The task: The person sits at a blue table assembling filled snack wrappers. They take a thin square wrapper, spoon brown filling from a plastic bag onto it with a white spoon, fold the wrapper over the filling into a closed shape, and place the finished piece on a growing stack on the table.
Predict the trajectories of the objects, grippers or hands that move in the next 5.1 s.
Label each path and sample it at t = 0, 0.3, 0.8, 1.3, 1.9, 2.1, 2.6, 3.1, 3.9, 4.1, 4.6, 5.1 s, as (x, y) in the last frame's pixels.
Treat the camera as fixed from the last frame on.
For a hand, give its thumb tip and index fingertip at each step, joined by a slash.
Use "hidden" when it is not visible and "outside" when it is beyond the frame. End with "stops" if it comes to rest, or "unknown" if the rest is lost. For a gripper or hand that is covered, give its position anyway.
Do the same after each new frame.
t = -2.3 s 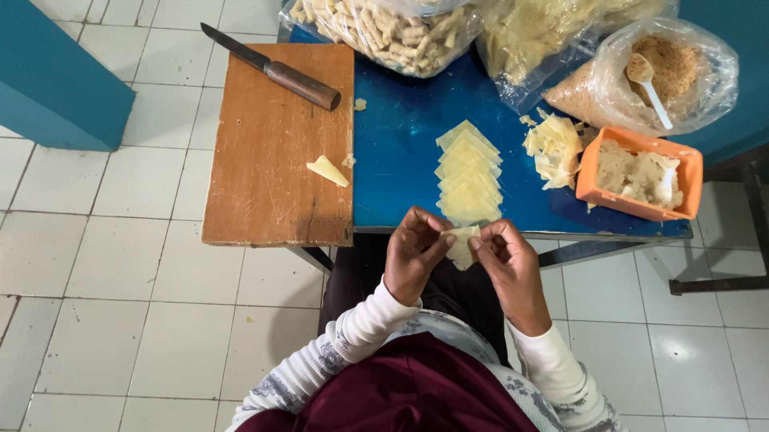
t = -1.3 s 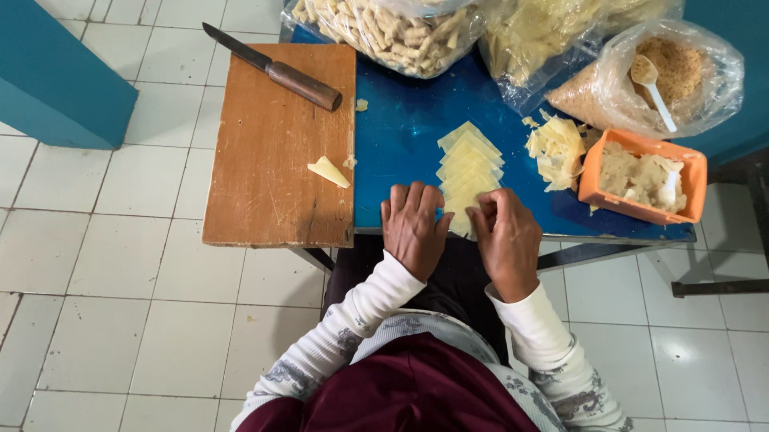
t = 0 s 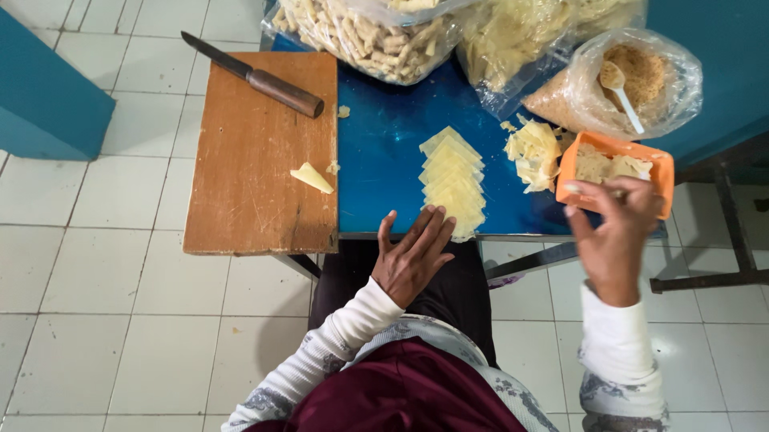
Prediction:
left hand: (448, 257)/(450, 220) (450, 257)/(442, 216) (450, 252)/(444, 220) (462, 256)/(445, 233) (460, 234)/(443, 185) (461, 229)/(443, 186) (464, 218)/(444, 198) (465, 213)/(444, 191) (465, 207)/(444, 185) stops
right hand: (563, 210)/(568, 192) (502, 220)/(460, 197) (503, 219)/(453, 202) (506, 211)/(460, 186) (504, 194)/(460, 170) (514, 188)/(468, 166) (506, 183)/(457, 163) (492, 168)/(449, 147) (494, 144)/(442, 127) (492, 144)/(446, 118) (505, 162)/(459, 145) (492, 143)/(464, 125)

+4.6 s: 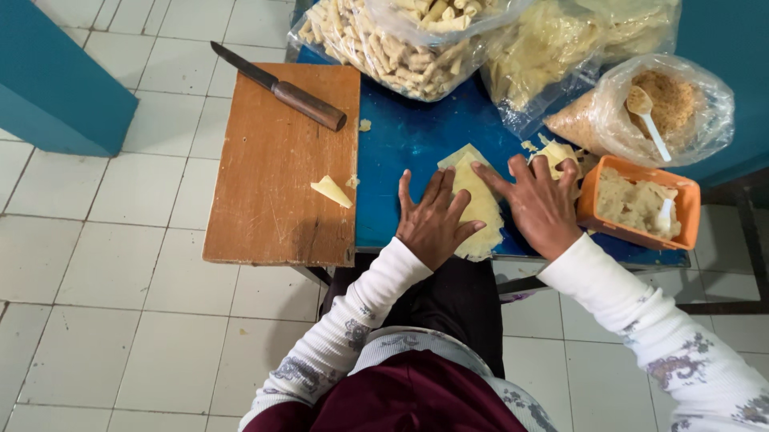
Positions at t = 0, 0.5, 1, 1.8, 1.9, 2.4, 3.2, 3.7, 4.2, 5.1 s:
wooden-handled knife: (280, 89) (280, 89) (285, 89) (296, 129) stops
folded triangular wrapper scrap: (332, 191) (332, 191) (332, 191) (324, 205) (324, 202) (528, 202) stops
white plastic spoon: (649, 121) (649, 121) (649, 121) (649, 121) (649, 121) (635, 107) (688, 104) (681, 118) (659, 136) (653, 135)
left hand: (482, 223)/(461, 198) (481, 220)/(460, 197) (465, 227)/(461, 202) (466, 253)/(473, 212) (466, 255)/(473, 216) (454, 243)/(445, 213) (451, 229)/(438, 224) (450, 233)/(443, 226) (442, 231)/(444, 215) (439, 234)/(440, 211)
right hand: (522, 179)/(476, 160) (510, 159)/(482, 140) (309, 120)/(289, 63) (305, 196)/(296, 137) (315, 203)/(299, 147) (586, 138)/(578, 118) (713, 106)/(716, 103) (702, 143)/(698, 139) (686, 147)/(681, 139) (677, 146)/(672, 138)

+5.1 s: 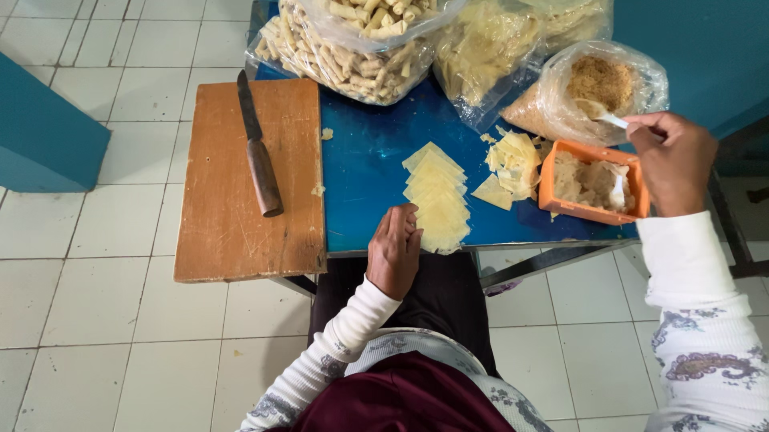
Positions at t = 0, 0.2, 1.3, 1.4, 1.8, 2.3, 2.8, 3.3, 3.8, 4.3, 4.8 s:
white plastic spoon: (608, 116) (619, 107) (466, 229) (499, 212) (629, 95) (632, 102) stops
left hand: (417, 233)/(415, 211) (418, 231)/(416, 209) (419, 234)/(408, 221) (420, 234)/(409, 225) (416, 231)/(409, 225) (417, 231)/(413, 232) (423, 233)/(421, 232) (436, 256)/(426, 228) (432, 262)/(424, 227) (423, 240)/(416, 223) (428, 233)/(423, 232)
right hand: (632, 125)/(627, 118) (644, 123)/(640, 111) (502, 237)/(495, 228) (535, 220)/(527, 210) (654, 80)/(650, 87) (468, 237)/(473, 226) (471, 243)/(459, 225) (461, 247)/(452, 230) (459, 256)/(453, 232) stops

